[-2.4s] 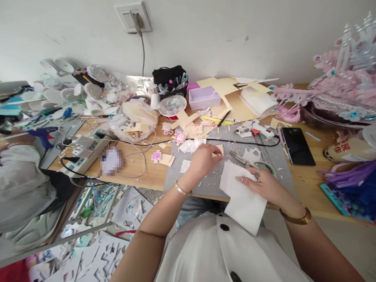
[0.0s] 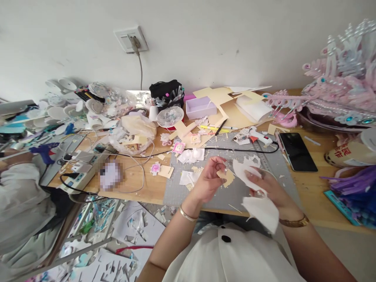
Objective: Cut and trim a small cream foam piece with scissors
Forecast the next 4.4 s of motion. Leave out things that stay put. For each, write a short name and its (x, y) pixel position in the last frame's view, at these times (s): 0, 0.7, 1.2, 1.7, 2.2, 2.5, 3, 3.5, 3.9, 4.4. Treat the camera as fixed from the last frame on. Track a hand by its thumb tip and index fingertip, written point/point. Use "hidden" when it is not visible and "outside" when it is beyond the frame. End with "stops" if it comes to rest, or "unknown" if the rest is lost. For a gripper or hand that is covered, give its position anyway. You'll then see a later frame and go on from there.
large white fabric sheet: (257, 196) (242, 197) (241, 195) (243, 199) (242, 201) (244, 198) (244, 201) stops
small cream scalloped foam square: (227, 177) (229, 168) hidden hidden hidden hidden hidden hidden hidden hidden
small white fabric square: (198, 154) (198, 154) (198, 154) (198, 154) (198, 154) (198, 154) (198, 152) (207, 161) (214, 164) (217, 160)
left hand: (229, 184)/(222, 166) (229, 170)/(229, 175) (234, 177)/(233, 178) (233, 177)/(232, 184) (231, 179)/(227, 182) (216, 164)/(213, 163) (198, 156)/(192, 149) (203, 162)/(211, 154) (213, 171)/(218, 155) (220, 169)/(214, 152)
right hand: (243, 173)/(240, 175) (237, 177)/(239, 179) (237, 178)/(238, 178) (238, 180)/(240, 181) (237, 180)/(239, 182) (240, 179)/(243, 184) (241, 181)/(244, 186) stops

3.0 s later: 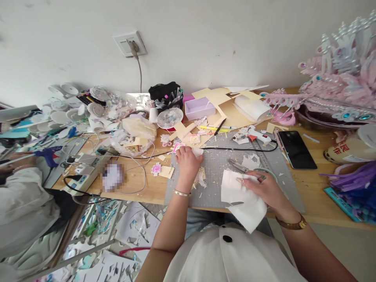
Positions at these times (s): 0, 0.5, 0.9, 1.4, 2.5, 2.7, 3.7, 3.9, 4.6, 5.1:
large white fabric sheet: (243, 199) (243, 199) (244, 199) (244, 200) (236, 193) (237, 195) (239, 195) (239, 196) (237, 186) (235, 190)
small white fabric square: (197, 152) (205, 160) (211, 163) (215, 159) (221, 168) (220, 169) (224, 172) (223, 171) (197, 143) (195, 150)
left hand: (198, 156)/(192, 149) (202, 162)/(209, 153) (211, 170)/(216, 155) (219, 168)/(213, 152) (229, 174)/(228, 161) (230, 175)/(226, 160) (229, 173)/(231, 165) (229, 173)/(231, 165) (200, 152)/(201, 143) (231, 172)/(231, 170)
right hand: (240, 180)/(244, 184) (240, 180)/(244, 182) (239, 180)/(245, 183) (238, 180)/(245, 184) (236, 175)/(239, 176) (235, 176)/(239, 177) (236, 175)/(238, 175) (236, 174)/(238, 176) (239, 170)/(243, 176) (239, 175)/(238, 177)

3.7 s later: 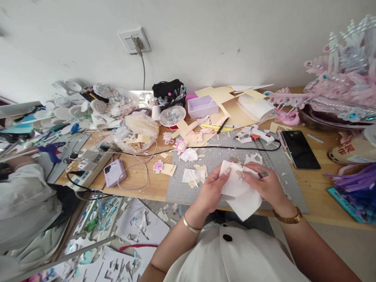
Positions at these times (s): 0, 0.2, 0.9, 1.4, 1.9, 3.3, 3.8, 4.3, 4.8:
large white fabric sheet: (242, 193) (242, 194) (240, 185) (238, 188) (240, 194) (228, 188) (229, 172) (224, 158) (227, 164)
small white fabric square: (228, 169) (227, 169) (200, 141) (198, 148) stops
scissors with pale green handles: (252, 169) (252, 169) (252, 169) (252, 169) (252, 169) (251, 174) (274, 176) (261, 190) (260, 174)
left hand: (233, 170)/(235, 163) (233, 171)/(234, 163) (203, 150)/(204, 141) (235, 170)/(234, 168) (233, 171)/(228, 174) (216, 168)/(211, 173) (216, 160)/(210, 166) (218, 155)/(217, 160) (231, 168)/(230, 171)
right hand: (239, 173)/(241, 173) (239, 172)/(241, 174) (242, 169)/(246, 174) (242, 174)/(241, 175) (242, 175)/(242, 182) (267, 182)/(256, 173) (279, 183)/(267, 163) (246, 188)/(252, 181) (241, 168)/(252, 167)

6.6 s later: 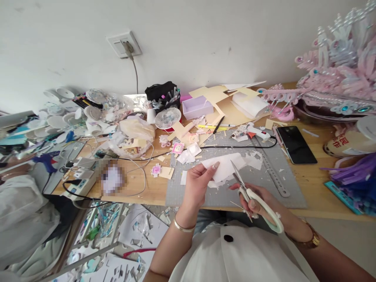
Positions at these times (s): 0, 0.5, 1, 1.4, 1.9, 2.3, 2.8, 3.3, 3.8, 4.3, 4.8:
large white fabric sheet: (223, 168) (226, 166) (226, 164) (239, 196) (240, 191) (239, 190) (240, 192) (243, 184) (239, 186) (237, 184) (240, 181)
small cream scalloped foam square: hidden hidden (232, 168) (236, 173) (229, 172) (228, 171) (236, 176) (245, 172) (233, 167) (234, 169) (240, 171)
scissors with pale green handles: (251, 196) (272, 183) (266, 164) (260, 147) (260, 152) (265, 152) (256, 159) (268, 155) (262, 152) (258, 157) (266, 159)
left hand: (220, 164)/(218, 171) (226, 163)/(211, 155) (214, 157)/(214, 158) (237, 172)/(240, 174) (235, 171)/(236, 173) (234, 170)/(234, 170) (232, 167)/(230, 178) (209, 164)/(213, 163) (238, 170)/(238, 170) (233, 168)/(235, 172) (234, 170)/(227, 168)
right hand: (245, 203)/(233, 194) (252, 184)/(268, 176) unknown

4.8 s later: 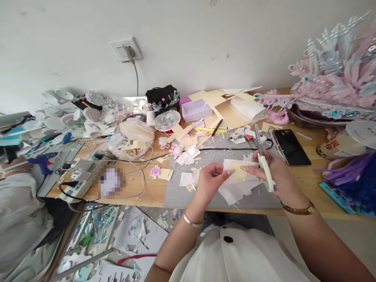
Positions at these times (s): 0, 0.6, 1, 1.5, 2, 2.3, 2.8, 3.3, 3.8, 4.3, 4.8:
large white fabric sheet: (239, 182) (238, 184) (236, 183) (236, 183) (236, 184) (236, 184) (236, 186) (236, 186) (238, 187) (240, 190) (241, 184)
small cream scalloped foam square: (238, 172) (237, 171) (233, 170) (232, 170) (230, 169) (231, 170) (234, 172) (234, 172) (234, 175) (234, 187) (233, 181)
scissors with pale green handles: (263, 160) (261, 160) (263, 159) (264, 159) (265, 160) (267, 159) (260, 160) (260, 159) (258, 159) (251, 166) (253, 159)
left hand: (232, 171)/(225, 169) (241, 173)/(236, 170) (234, 167)/(232, 167) (230, 165)/(230, 172) (230, 165)/(230, 170) (231, 165)/(230, 167) (234, 168)/(232, 168) (236, 171)/(233, 168) (237, 174)/(229, 175) (243, 185)/(240, 187) (242, 178)/(239, 183)
right hand: (243, 168)/(255, 160) (240, 170)/(252, 161) (243, 167)/(254, 160) (243, 166)/(254, 160) (244, 166)/(255, 159) (244, 165)/(257, 158) (238, 168)/(251, 161) (237, 169)/(251, 160) (237, 172)/(249, 160) (235, 178)/(244, 167) (236, 171)/(247, 159)

